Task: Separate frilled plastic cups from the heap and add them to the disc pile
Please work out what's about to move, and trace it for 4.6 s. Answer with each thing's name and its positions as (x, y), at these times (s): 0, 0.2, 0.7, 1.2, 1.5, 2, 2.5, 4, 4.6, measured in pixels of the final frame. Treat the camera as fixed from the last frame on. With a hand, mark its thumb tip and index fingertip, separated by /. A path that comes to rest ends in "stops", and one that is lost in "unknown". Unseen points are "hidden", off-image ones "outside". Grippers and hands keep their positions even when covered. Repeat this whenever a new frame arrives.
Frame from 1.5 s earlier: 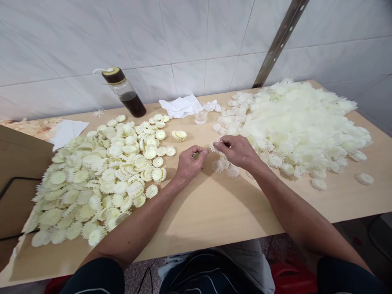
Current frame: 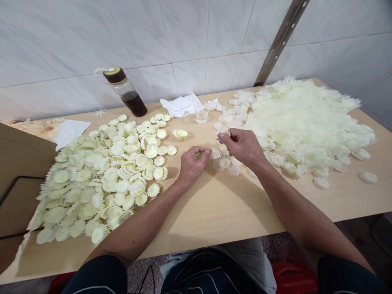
yellowish stack of frilled plastic cups: (199, 156) (201, 157) (196, 154) (194, 153) (194, 154) (197, 154) (203, 150) (208, 149) (213, 150)
translucent frilled plastic cup layers: (223, 133) (219, 139) (212, 151) (209, 150) (212, 151) (214, 148) hidden hidden hidden
left hand: (209, 150)/(209, 151) (212, 153)/(212, 146) (209, 146)/(208, 153) (205, 147)/(205, 150) (206, 145)/(206, 149) (202, 143)/(204, 145) (203, 149)/(203, 142) (212, 149)/(205, 145) (210, 148)/(203, 147)
right hand: (220, 134)/(228, 146) (216, 139)/(230, 149) (211, 152)/(220, 156) (205, 151)/(212, 154) (211, 146)/(214, 153) (217, 139)/(222, 149) unknown

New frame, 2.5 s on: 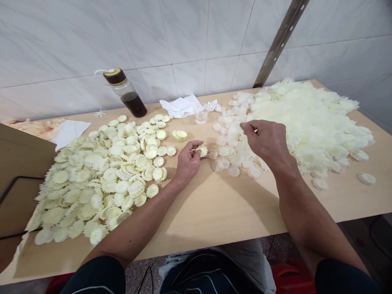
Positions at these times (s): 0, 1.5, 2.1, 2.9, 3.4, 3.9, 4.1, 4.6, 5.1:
yellowish stack of frilled plastic cups: (203, 151) (208, 150) (212, 151) (214, 150) (211, 153) (209, 150) (208, 152) (208, 153) (205, 149)
left hand: (203, 150)/(203, 143) (212, 150)/(204, 146) (209, 149)/(202, 147) (207, 148)/(203, 148) (211, 150)/(205, 148) (207, 148)/(204, 148) (207, 147)/(204, 149) (209, 147)/(204, 148) (204, 146)/(201, 147)

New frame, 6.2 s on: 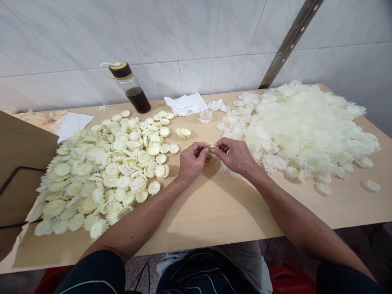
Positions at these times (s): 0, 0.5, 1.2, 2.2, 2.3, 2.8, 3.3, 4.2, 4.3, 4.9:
right hand: (212, 149)/(215, 153) (213, 149)/(216, 154) (216, 145)/(220, 154) (212, 148)/(212, 145) (212, 147)/(212, 145) (216, 143)/(217, 147) (237, 125)/(237, 129) (212, 147)/(216, 151) (212, 146)/(217, 151) (215, 146)/(218, 156)

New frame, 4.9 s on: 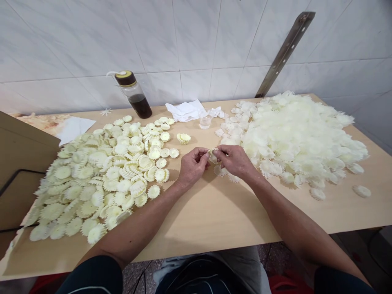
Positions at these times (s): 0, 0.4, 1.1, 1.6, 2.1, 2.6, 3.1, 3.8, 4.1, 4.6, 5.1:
translucent frilled plastic cup: hidden hidden hidden (232, 135) (236, 135) (226, 142) (225, 149) hidden hidden hidden hidden
left hand: (212, 153)/(210, 154) (210, 151)/(207, 155) (213, 151)/(209, 155) (207, 148)/(204, 153) (208, 148)/(204, 153) (210, 149)/(206, 153) (210, 149)/(207, 153) (212, 151)/(209, 155) (212, 152)/(210, 155) (211, 151)/(208, 156) (206, 147)/(204, 153)
right hand: (214, 151)/(217, 160) (213, 150)/(217, 154) (212, 149)/(215, 152) (234, 132)/(235, 137) (238, 136)/(237, 133) (229, 142)/(228, 139) (226, 148)/(226, 146) (211, 154)/(215, 153) (210, 152)/(216, 158) (215, 153)/(215, 160) (211, 151)/(212, 150)

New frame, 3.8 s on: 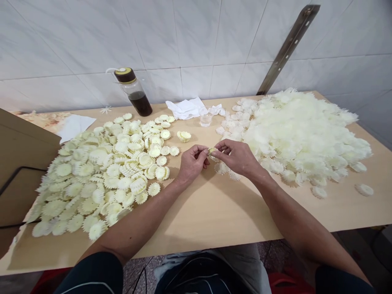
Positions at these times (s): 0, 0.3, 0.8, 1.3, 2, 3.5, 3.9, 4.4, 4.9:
right hand: (211, 151)/(216, 151) (211, 149)/(216, 155) (215, 151)/(216, 157) (212, 149)/(212, 147) (219, 138)/(223, 147) (208, 152)/(212, 153) (209, 151)/(214, 154) (209, 149)/(215, 156) (215, 149)/(218, 157)

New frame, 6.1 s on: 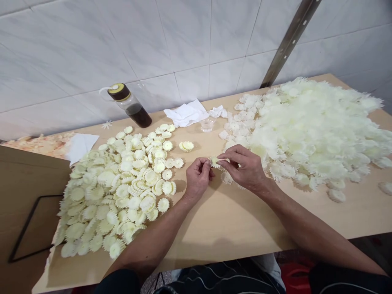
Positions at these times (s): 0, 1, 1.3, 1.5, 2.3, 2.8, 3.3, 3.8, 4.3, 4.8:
yellowish stack of frilled plastic cups: (215, 163) (213, 158) (211, 159) (213, 159) (230, 151) (222, 153) stops
left hand: (211, 159)/(212, 165) (209, 158)/(207, 164) (207, 156)/(206, 163) (209, 156)/(208, 163) (223, 150)/(221, 155) (218, 149)/(216, 155) stops
right hand: (220, 160)/(219, 158) (224, 150)/(225, 156) (263, 125)/(261, 132) (265, 124)/(263, 130) (227, 150)/(227, 146) (221, 152)/(225, 154) (224, 152)/(224, 157) (225, 151)/(227, 155) (222, 154)/(221, 150) (226, 148)/(228, 153)

